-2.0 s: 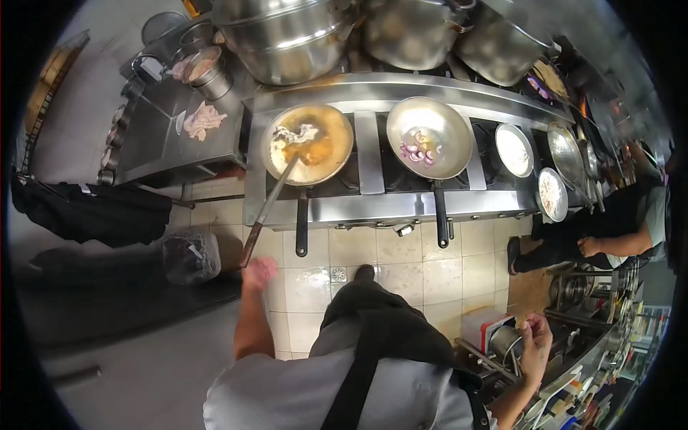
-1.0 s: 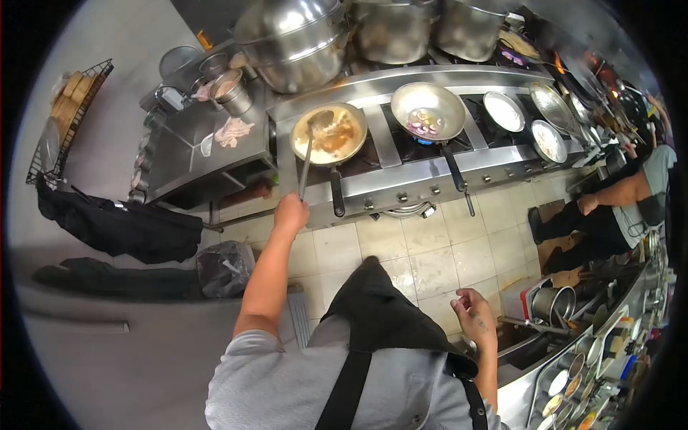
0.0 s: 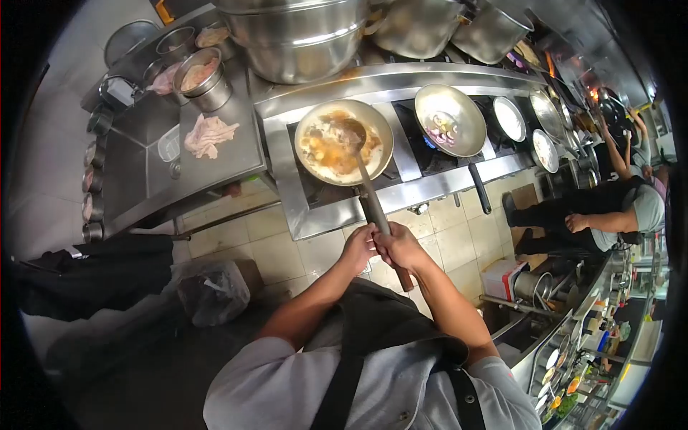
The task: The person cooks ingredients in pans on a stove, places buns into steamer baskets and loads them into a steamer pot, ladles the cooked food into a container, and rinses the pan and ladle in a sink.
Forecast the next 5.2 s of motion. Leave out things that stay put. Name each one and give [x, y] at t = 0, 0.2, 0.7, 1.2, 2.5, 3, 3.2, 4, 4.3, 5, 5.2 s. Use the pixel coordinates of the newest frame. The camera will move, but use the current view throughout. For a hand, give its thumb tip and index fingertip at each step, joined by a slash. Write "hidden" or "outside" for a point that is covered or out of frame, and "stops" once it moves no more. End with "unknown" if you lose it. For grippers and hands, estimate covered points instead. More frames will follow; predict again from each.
long metal ladle with wooden handle: [369, 188] [384, 181] [381, 191] [375, 181] [368, 194] [368, 194] [368, 194] [368, 194] [368, 194] hidden hidden
small steel bowl: hidden hidden [513, 401] [513, 401] [521, 409] [546, 362] [569, 292] [536, 116] [546, 127] [570, 384] outside
left hand: [370, 221]/[379, 229] [378, 215]/[385, 222] [378, 218]/[382, 223] [383, 228]/[383, 229] [356, 230]/[377, 237] [449, 264]/[443, 265] [457, 224]/[451, 229] [483, 192]/[484, 196] [482, 193]/[483, 197] [470, 284]/[466, 287] [498, 320]/[493, 322]
right hand: [378, 235]/[375, 235] [400, 238]/[405, 230] [389, 230]/[392, 238] [403, 242]/[406, 229] [499, 409]/[495, 403] [521, 370]/[520, 367] [534, 303]/[534, 298] [493, 131]/[491, 126] [501, 133]/[500, 130] [534, 342]/[532, 338] [518, 389]/[514, 385]

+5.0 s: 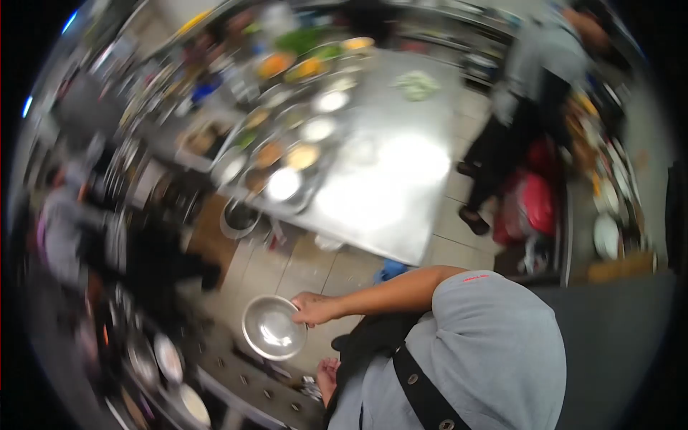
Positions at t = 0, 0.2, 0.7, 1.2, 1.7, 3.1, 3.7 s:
small steel bowl: [274, 327] [441, 277] [558, 237] [638, 197] [623, 131] hidden hidden
left hand: [319, 357]/[325, 359] [315, 319]/[322, 320] [371, 282]/[368, 279] [433, 238]/[424, 243] [478, 191]/[470, 199] [370, 307]/[368, 311] [346, 360]/[347, 361]
right hand: [294, 319]/[295, 321] [359, 272]/[358, 274] [485, 245]/[481, 244] [634, 203]/[632, 203] [622, 137]/[621, 138] [517, 125]/[508, 123] [264, 239]/[263, 240]

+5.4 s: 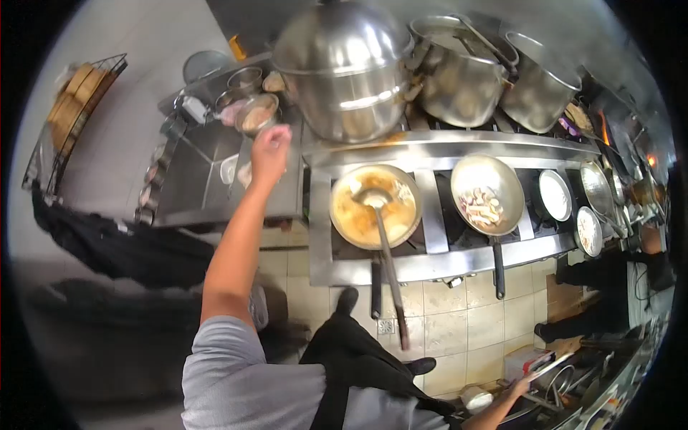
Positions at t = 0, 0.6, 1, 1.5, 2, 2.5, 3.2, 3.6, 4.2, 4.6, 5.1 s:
domed steel steamer lid: [342, 41] [357, 38] [303, 8] [186, 152] [216, 193] [217, 178] [219, 184] stops
long metal tongs: [550, 365] [566, 353] [574, 336] [607, 213] [344, 18] [326, 49] [333, 10] [595, 394] outside hidden [484, 28]
bamboo basket of dumplings: hidden hidden hidden [326, 72] [326, 72] [326, 72] [325, 24] [560, 191] outside outside outside
left hand: [288, 134]/[286, 131] outside outside [150, 118]/[143, 117] [194, 170]/[188, 166] [192, 161]/[185, 160] [262, 122]/[267, 111] [383, 205]/[401, 195] [487, 395]/[492, 386] [443, 367]/[448, 359] [296, 244]/[313, 227]
right hand: [533, 369]/[525, 371] [532, 385]/[531, 364] [554, 357]/[551, 334] [592, 248]/[584, 226] [362, 17]/[397, 6] [341, 37]/[342, 21] [358, 7]/outside unknown

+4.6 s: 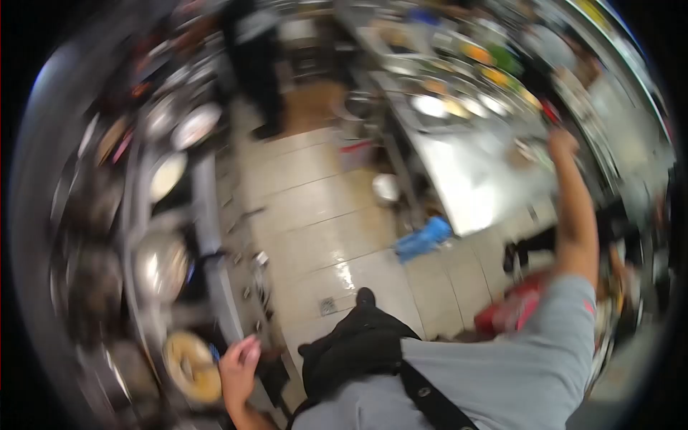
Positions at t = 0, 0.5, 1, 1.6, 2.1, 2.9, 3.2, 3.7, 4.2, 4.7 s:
long metal tongs: [546, 110] hidden [104, 427] hidden [313, 266] [497, 114] [368, 157] hidden hidden hidden
bamboo basket of dumplings: [110, 415] [110, 415] [111, 418] hidden [259, 189] [511, 172] [511, 172] [511, 172] [511, 172] hidden
left hand: [253, 348]/[251, 338] outside outside outside [262, 395]/[260, 382] [349, 234]/[343, 229] [327, 179]/[322, 179] [319, 159]/[315, 162] [407, 152]/[405, 153] [522, 283]/[518, 280]

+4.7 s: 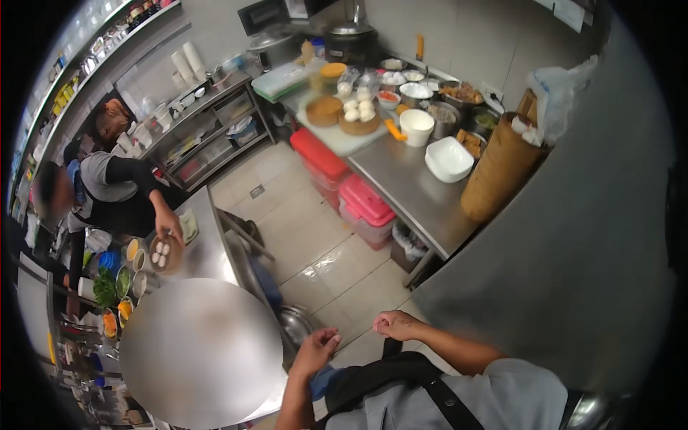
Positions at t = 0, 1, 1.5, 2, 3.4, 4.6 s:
bamboo steamer basket for buns: [359, 119] [359, 119] [360, 122] [389, 172] [389, 163] [397, 172]
white bun: hidden [349, 106] [348, 111] [374, 155] [333, 105] [337, 104]
white bun: hidden [353, 117] [356, 124] [384, 170] hidden [326, 101]
left hand: [337, 336]/[334, 329] [340, 117]/[341, 124] [339, 121]/[337, 119] [361, 151]/[373, 135] [333, 112]/[332, 99] [317, 99]/[317, 83]
right hand: [375, 331]/[376, 327] [356, 127]/[370, 135] [368, 122]/[367, 132] [400, 172]/[398, 180] [377, 131]/[388, 127] [346, 68]/[355, 61]

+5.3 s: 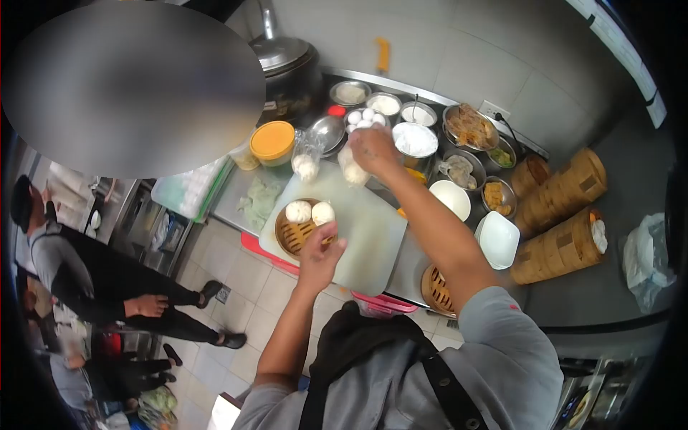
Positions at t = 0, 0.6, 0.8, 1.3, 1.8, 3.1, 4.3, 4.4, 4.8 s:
white bun: hidden hidden hidden hidden [399, 231] [465, 303] [463, 300] [463, 300] hidden
white bun: hidden hidden hidden hidden hidden [282, 200] [449, 295] [450, 294] hidden
clear plastic bun bag: [354, 163] [412, 253] [430, 268] [420, 244] [407, 200] [260, 216] [402, 310] [392, 307] [338, 324]
left hand: [340, 237]/[334, 220] [397, 234]/[400, 231] [431, 248]/[427, 249] [422, 240]/[424, 239] [391, 195]/[393, 198] [283, 211]/[288, 190] [445, 306]/[439, 293] [444, 308]/[437, 292] [363, 281]/[361, 271]
right hand: [356, 139]/[356, 142] [432, 251]/[425, 235] [452, 266]/[434, 258] [435, 244]/[418, 236] [414, 224]/[396, 215] [461, 298]/[475, 294] [482, 297]/[494, 283] [481, 279]/[492, 265] [298, 156]/[306, 142]

